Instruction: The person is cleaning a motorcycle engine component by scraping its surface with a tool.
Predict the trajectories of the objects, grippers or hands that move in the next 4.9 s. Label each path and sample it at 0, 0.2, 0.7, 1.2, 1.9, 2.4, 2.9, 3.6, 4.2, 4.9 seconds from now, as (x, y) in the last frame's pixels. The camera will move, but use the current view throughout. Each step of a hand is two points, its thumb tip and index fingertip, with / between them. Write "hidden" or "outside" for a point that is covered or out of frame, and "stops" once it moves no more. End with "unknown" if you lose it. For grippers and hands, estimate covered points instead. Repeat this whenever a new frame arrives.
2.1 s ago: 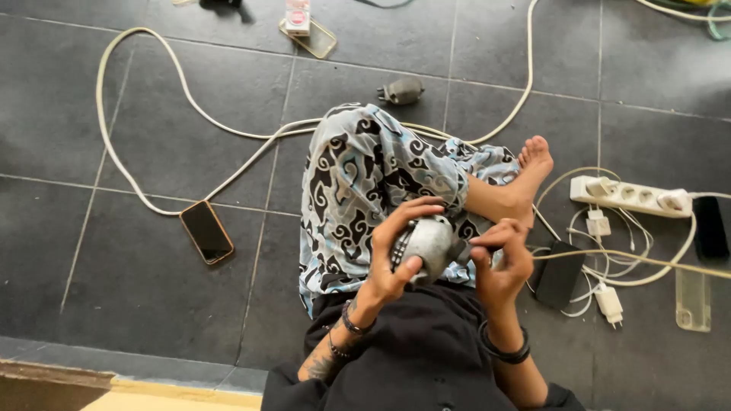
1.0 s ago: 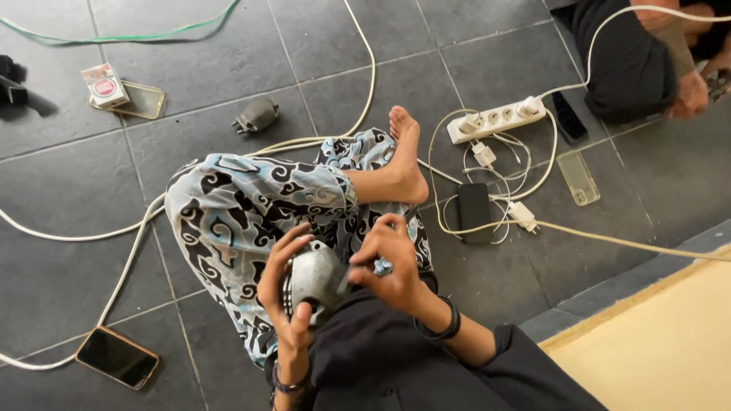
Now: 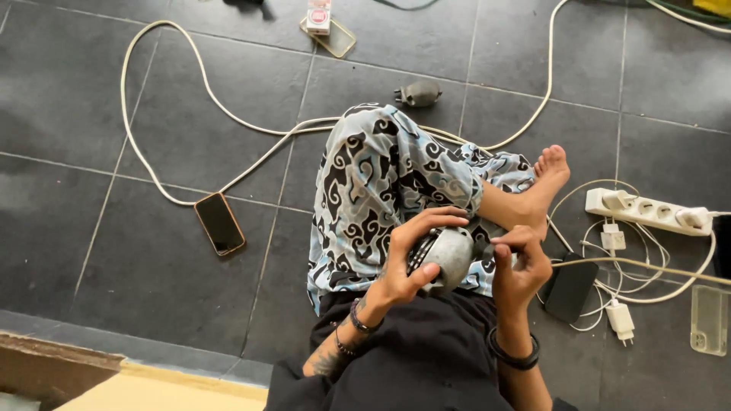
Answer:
black cleaning brush: (503, 250) (497, 271) (504, 254) (503, 245) (502, 251) (498, 255) (498, 261) stops
left hand: (438, 275)/(467, 219) (435, 268)/(461, 215) (430, 271)/(465, 219) (435, 271)/(464, 217) (433, 270)/(463, 216) (425, 264)/(459, 212) (435, 265)/(461, 212) (433, 266)/(459, 213) (441, 267)/(465, 216) (424, 253)/(458, 212)
right hand: (500, 250)/(494, 242) (480, 287)/(480, 267) (493, 266)/(491, 250) (492, 266)/(493, 251) (491, 264)/(493, 248) (485, 268)/(489, 253) (479, 279)/(485, 259) (476, 282)/(485, 264) (473, 286)/(483, 264) (465, 285)/(472, 268)

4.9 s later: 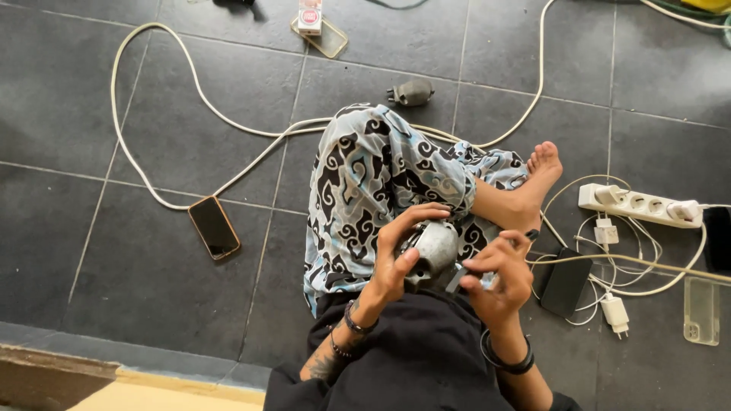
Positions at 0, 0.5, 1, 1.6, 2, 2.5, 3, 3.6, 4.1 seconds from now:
gray metal engine housing: (431, 251) (434, 256) (431, 255) (434, 255) (430, 255) (424, 248) (417, 250) (433, 248) (458, 242)
black cleaning brush: (485, 261) (498, 245) (488, 262) (493, 264) (486, 263) (491, 246) (492, 227) (473, 243) (513, 248)
left hand: (414, 254)/(448, 212) (420, 259)/(455, 217) (416, 256)/(453, 215) (417, 256)/(456, 216) (415, 256)/(452, 216) (395, 248)/(439, 206) (385, 240)/(434, 209) (414, 232)/(442, 207) (468, 310)/(475, 189)
right hand: (457, 285)/(464, 268) (480, 256)/(484, 245) (457, 290)/(462, 270) (463, 286)/(470, 267) (459, 287)/(461, 269) (463, 264)/(470, 246) (467, 233)/(475, 226) (426, 267)/(457, 219) (436, 278)/(481, 204)

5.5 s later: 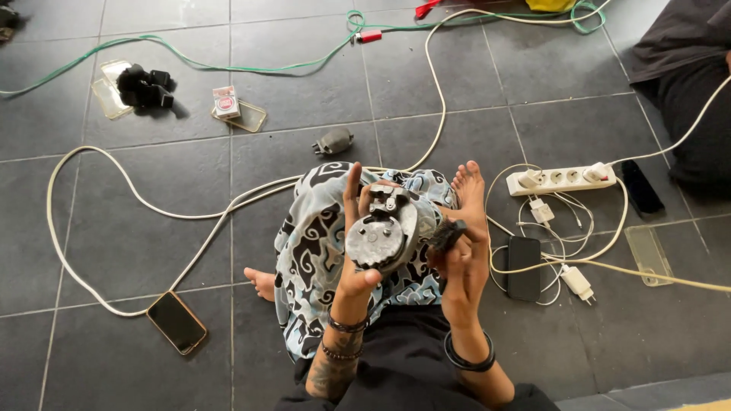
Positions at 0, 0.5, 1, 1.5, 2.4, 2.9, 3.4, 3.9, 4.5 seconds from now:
gray metal engine housing: (382, 231) (375, 214) (360, 197) (336, 185) (335, 180) (331, 180) (341, 181) stops
black cleaning brush: (448, 242) (422, 232) (395, 206) (370, 196) (367, 208) (371, 188) (387, 175) (399, 161) (398, 166)
left hand: (375, 286)/(355, 165) (345, 236)/(372, 160) (325, 207)/(366, 159) (306, 192)/(340, 149) (308, 191)/(336, 146) (299, 184)/(331, 145) (312, 182)/(337, 150) (329, 175)/(328, 146) (318, 183)/(326, 148)
right hand: (460, 253)/(453, 219) (429, 241)/(441, 204) (395, 208)/(398, 182) (369, 199)/(373, 177) (368, 213)/(367, 193) (371, 188)/(381, 161) (365, 179)/(380, 158) (358, 187)/(389, 160) (356, 193)/(381, 172)

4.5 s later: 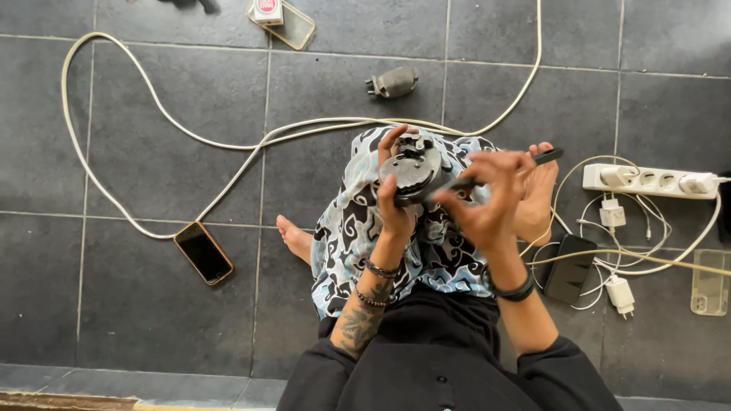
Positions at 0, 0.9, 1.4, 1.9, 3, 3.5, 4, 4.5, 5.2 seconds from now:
gray metal engine housing: (412, 169) (390, 181) (398, 187) (413, 196) (414, 206) (413, 202) (411, 197) (417, 207) (422, 217)
black cleaning brush: (493, 175) (467, 180) (498, 159) (506, 155) (499, 165) (482, 184) (467, 199) (473, 191) (459, 209)
left hand: (386, 178)/(401, 124) (345, 184)/(395, 134) (355, 203)/(405, 132) (376, 214)/(415, 135) (373, 216)/(425, 140) (368, 208)/(414, 135) (355, 206)/(401, 130) (385, 200)/(423, 138) (387, 221)/(413, 159)
right hand: (431, 199)/(465, 171) (400, 219)/(429, 173) (434, 185)/(468, 175) (453, 175)/(470, 179) (455, 176)/(466, 184) (481, 183)/(488, 164) (462, 185)/(461, 167) (462, 183)/(474, 167) (463, 216)/(462, 201)

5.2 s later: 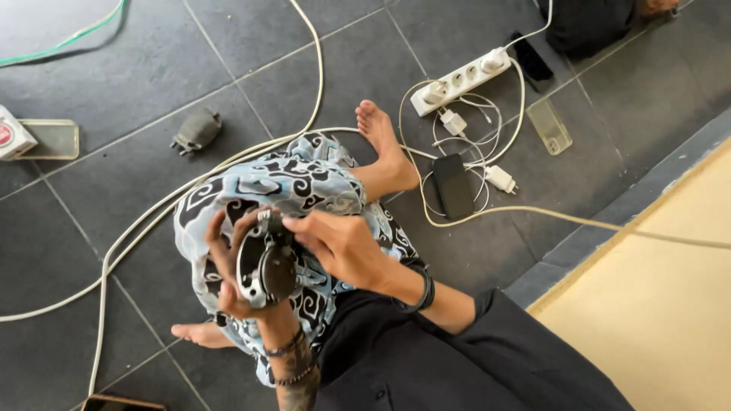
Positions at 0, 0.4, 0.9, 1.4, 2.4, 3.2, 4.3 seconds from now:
gray metal engine housing: (266, 261) (267, 276) (264, 286) (261, 309) (289, 390) outside outside
black cleaning brush: (292, 233) (294, 240) (357, 198) (345, 247) (380, 271) (392, 273) (419, 278)
left hand: (228, 295)/(223, 215) (251, 312)/(220, 231) (240, 314)/(229, 226) (274, 327)/(234, 244) outside/(269, 328) outside/(268, 358) outside/(333, 379)
right hand: (301, 235)/(289, 225) (298, 245)/(284, 237) (344, 196)/(345, 184) (326, 253)/(333, 236) (365, 282)/(373, 273) (373, 283)/(386, 270) (401, 294)/(409, 277)

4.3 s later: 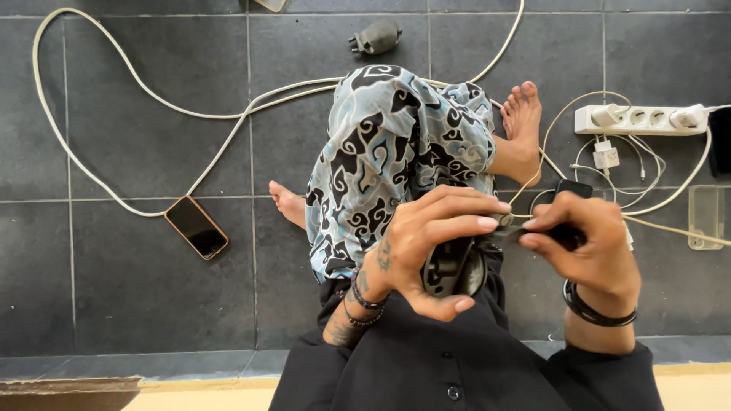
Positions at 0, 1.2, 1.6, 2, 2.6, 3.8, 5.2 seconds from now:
gray metal engine housing: (457, 263) (435, 238) (406, 209) (400, 199) (414, 198) (438, 205) (451, 170)
black cleaning brush: (548, 234) (519, 243) (472, 253) (461, 264) (470, 233) (519, 188) (568, 236)
left hand: (474, 298)/(490, 225) (438, 250)/(457, 197) (373, 206)/(397, 160) (367, 193)/(398, 153) (367, 184)/(418, 155) (412, 148)/(451, 114) (425, 220)/(450, 114)
right hand: (520, 239)/(536, 230) (497, 246)/(510, 238) (453, 259)/(475, 257) (436, 274)/(454, 264) (456, 232)/(472, 235) (494, 191)/(483, 176) (557, 241)/(569, 171)

